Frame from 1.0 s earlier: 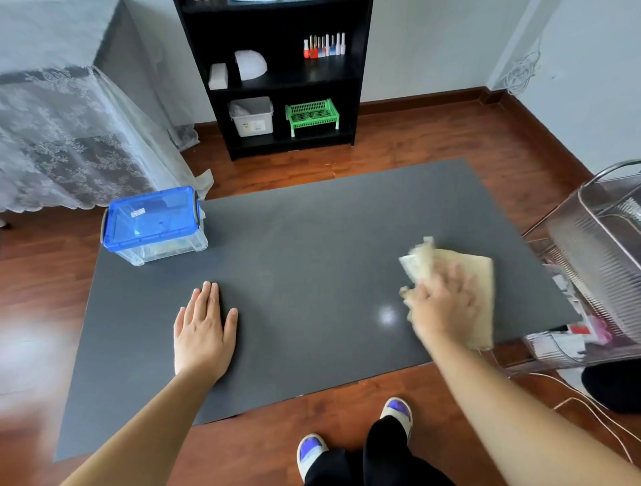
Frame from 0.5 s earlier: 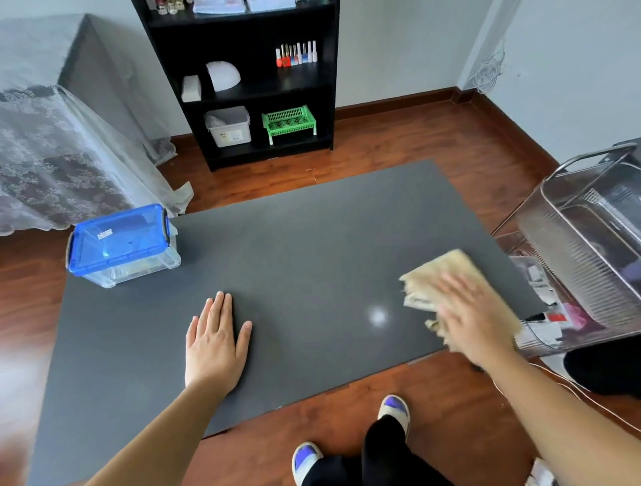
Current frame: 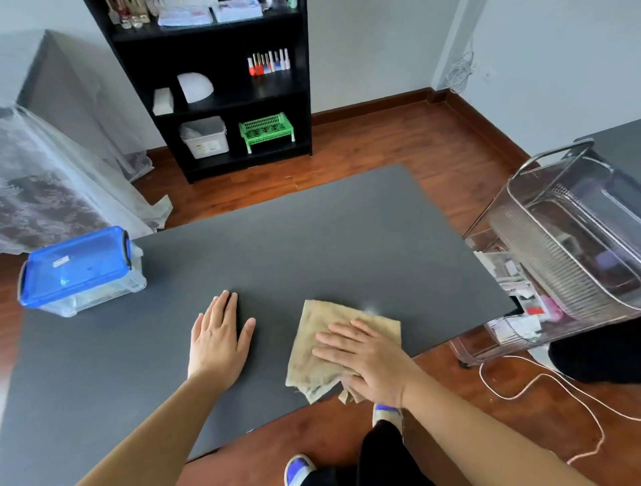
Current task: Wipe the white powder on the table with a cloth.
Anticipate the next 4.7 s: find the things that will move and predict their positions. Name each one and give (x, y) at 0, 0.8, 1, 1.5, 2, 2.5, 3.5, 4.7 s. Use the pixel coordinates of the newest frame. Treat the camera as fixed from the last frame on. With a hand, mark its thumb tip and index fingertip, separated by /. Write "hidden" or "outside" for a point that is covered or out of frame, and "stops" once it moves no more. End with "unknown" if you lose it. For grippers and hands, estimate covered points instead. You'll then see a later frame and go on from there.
beige cloth: (340, 348) (415, 296) (461, 268) (379, 289) (334, 219) (384, 183) (473, 279) (442, 301)
left hand: (247, 317)/(229, 293) (292, 280)/(273, 259) (297, 269)/(277, 249) (292, 246)/(274, 233) (281, 243)/(265, 227) (282, 244)/(264, 228) (300, 285)/(280, 256) (286, 312)/(271, 280)
right hand: (341, 374)/(317, 349) (410, 317)/(390, 292) (449, 271)/(444, 250) (378, 317)/(355, 291) (319, 239)/(309, 218) (366, 180)/(367, 165) (447, 281)/(456, 252) (427, 311)/(420, 288)

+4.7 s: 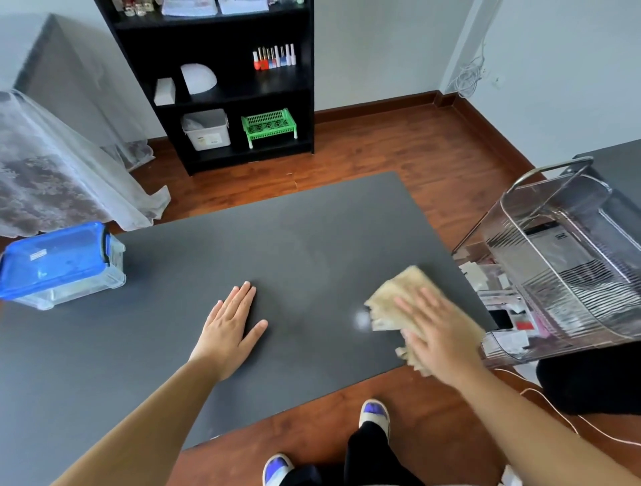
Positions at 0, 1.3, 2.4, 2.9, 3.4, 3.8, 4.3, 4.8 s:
beige cloth: (421, 316) (259, 360) (243, 266) (287, 257) (181, 349) (253, 339) (369, 311) (383, 303)
left hand: (262, 319)/(250, 284) (115, 382)/(107, 349) (110, 368)/(110, 336) (95, 356)/(91, 330) (97, 355)/(91, 329) (153, 339)/(139, 313) (181, 329)/(154, 310) (269, 312)/(243, 289)
right hand: (404, 326)/(400, 301) (247, 385)/(228, 355) (215, 283)/(215, 257) (267, 265)/(263, 244) (163, 389)/(138, 362) (233, 368)/(217, 331) (332, 320)/(346, 285) (355, 310)/(361, 275)

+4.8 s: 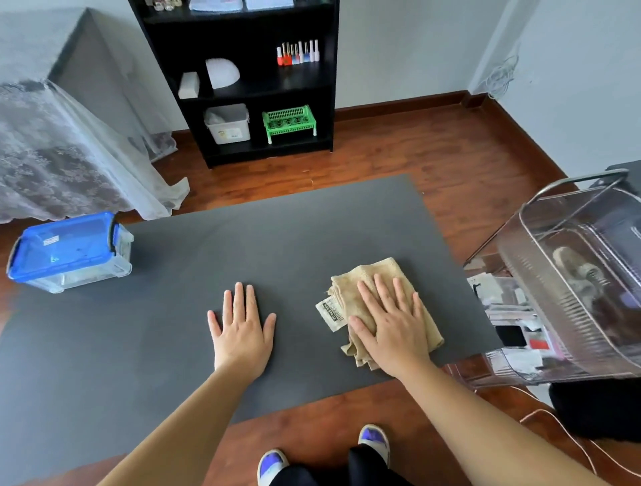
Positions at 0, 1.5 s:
beige cloth: (383, 312) (418, 308)
left hand: (267, 312)/(243, 287) (414, 311)/(391, 271)
right hand: (353, 316)/(363, 281) (418, 296)/(420, 262)

